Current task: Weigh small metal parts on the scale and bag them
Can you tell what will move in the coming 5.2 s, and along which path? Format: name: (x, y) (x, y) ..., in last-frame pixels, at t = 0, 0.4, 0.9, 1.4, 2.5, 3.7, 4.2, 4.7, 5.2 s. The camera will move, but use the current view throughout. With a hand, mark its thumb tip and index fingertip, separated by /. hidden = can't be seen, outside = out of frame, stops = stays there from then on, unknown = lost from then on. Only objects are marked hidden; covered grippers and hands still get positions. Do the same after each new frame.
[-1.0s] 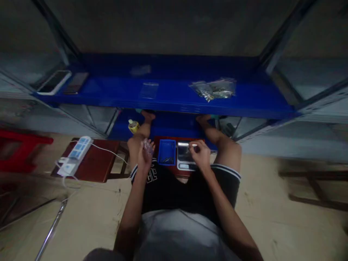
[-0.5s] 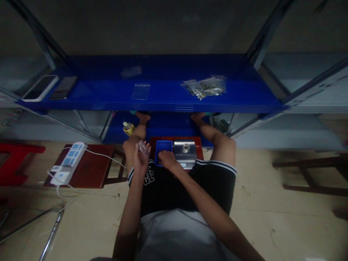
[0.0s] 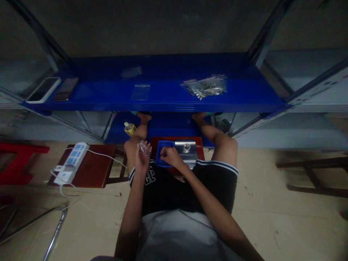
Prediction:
small clear zip bag: (144, 149) (143, 148) (144, 149) (144, 150) (150, 146) (171, 156) (172, 156) (170, 153) (153, 161)
left hand: (137, 144)/(142, 142) (137, 144)/(142, 142) (137, 144)/(141, 142) (137, 144)/(141, 142) (155, 148)/(150, 140) (182, 160)/(178, 147) (183, 159)/(180, 147) (171, 152)/(174, 144) (147, 157)/(154, 155)
right hand: (162, 157)/(161, 155) (179, 143)/(179, 142) (189, 144)/(188, 144) (188, 146)/(188, 146) (206, 146)/(204, 145) (184, 158)/(183, 147) (186, 157)/(180, 147) (194, 146)/(191, 134) (187, 152)/(187, 151)

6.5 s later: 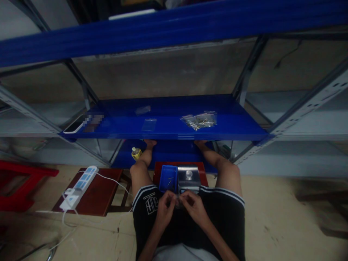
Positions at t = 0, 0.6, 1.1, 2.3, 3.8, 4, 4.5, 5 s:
small clear zip bag: (178, 201) (176, 218) (180, 214) hidden hidden hidden hidden hidden
left hand: (176, 195)/(176, 202) (173, 209)/(173, 217) (178, 205)/(178, 211) (154, 175)/(156, 173) (157, 174)/(160, 174) (151, 175)/(155, 175) (163, 178)/(167, 178) (159, 176)/(163, 176)
right hand: (180, 196)/(181, 202) (179, 210)/(181, 215) (182, 206)/(183, 213) (169, 164)/(169, 161) (166, 180)/(165, 181) (169, 177)/(167, 177) (190, 170)/(189, 171) (190, 171)/(188, 171)

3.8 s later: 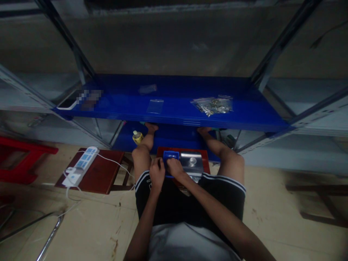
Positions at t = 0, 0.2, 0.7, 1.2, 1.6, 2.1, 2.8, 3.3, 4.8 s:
left hand: (161, 159)/(163, 159) (155, 160)/(159, 159) (167, 164)/(170, 164) (163, 161)/(167, 161) (162, 161)/(166, 161) (159, 161)/(161, 158) (161, 161)/(162, 159) stops
right hand: (168, 165)/(167, 166) (173, 163)/(170, 162) (195, 158)/(194, 158) (195, 159)/(193, 158) (196, 160)/(194, 157) (170, 172)/(165, 165) (164, 169)/(163, 167) (165, 169)/(164, 168) (195, 160)/(194, 159)

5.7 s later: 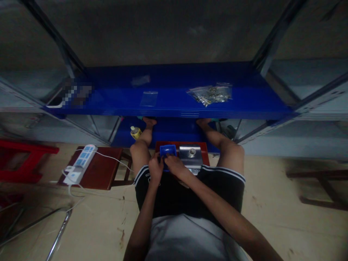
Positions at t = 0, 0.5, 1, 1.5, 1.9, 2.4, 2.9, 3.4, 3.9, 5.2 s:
right hand: (168, 162)/(165, 161) (165, 163)/(163, 160) (168, 163)/(167, 163) (170, 168)/(165, 167) (167, 170)/(164, 169) (165, 170)/(163, 168) (194, 148)/(192, 147) (194, 151)/(193, 150) (171, 165)/(168, 163) (171, 168)/(167, 168)

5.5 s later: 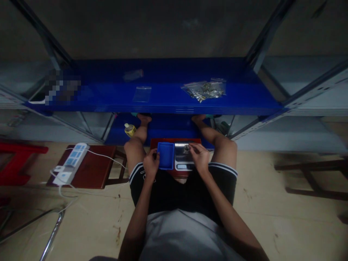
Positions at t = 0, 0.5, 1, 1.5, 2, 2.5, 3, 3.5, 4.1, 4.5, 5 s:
small clear zip bag: (142, 94) (142, 94) (142, 94) (142, 94) (142, 94) (142, 94) (145, 129) (170, 162) (179, 170) (180, 175) (177, 175)
left hand: (158, 153)/(158, 149) (158, 153)/(158, 149) (159, 153)/(159, 150) (159, 153)/(158, 149) (150, 150)/(148, 148) (138, 103)/(134, 96) (144, 131)/(145, 131) (163, 164)/(157, 157) (182, 174)/(180, 161) (184, 178)/(186, 165) (183, 181)/(182, 167)
right hand: (190, 146)/(187, 145) (188, 149)/(186, 148) (190, 145)/(188, 146) (188, 146)/(187, 144) (220, 148)/(212, 149) (213, 149)/(206, 151) (197, 154)/(194, 151) (177, 165)/(179, 171) (182, 166)/(181, 170) (182, 173)/(184, 175) (178, 171)/(185, 176)

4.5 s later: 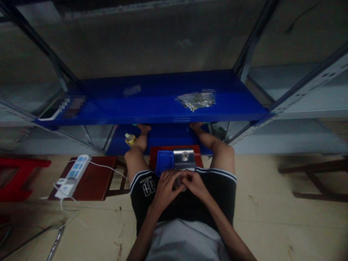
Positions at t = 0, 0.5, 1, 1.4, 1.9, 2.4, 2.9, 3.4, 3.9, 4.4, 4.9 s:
small clear zip bag: (179, 183) (177, 182) (165, 171) (168, 169) (171, 167) (173, 165) (174, 167) (173, 168) (157, 168) (168, 170) (171, 173)
small clear weighing cup: (185, 155) (185, 155) (186, 156) (186, 161) (182, 163) (182, 160) (183, 162) (190, 155) (185, 158) stops
left hand: (183, 185)/(184, 172) (182, 188)/(181, 174) (169, 174)/(166, 164) (174, 171)/(172, 160) (181, 171)/(178, 159) (181, 169)/(178, 156) (183, 170)/(180, 159) (179, 168)/(178, 157) (150, 160)/(159, 159) (163, 162)/(173, 157) (163, 168)/(165, 174)
right hand: (181, 180)/(183, 182) (177, 178)/(184, 183) (186, 159)/(190, 153) (182, 164)/(186, 158) (183, 167)/(178, 157) (183, 164)/(176, 155) (184, 166)/(175, 157) (188, 158)/(187, 150) (184, 161)/(187, 159) (176, 165)/(175, 167) (176, 170)/(176, 173)

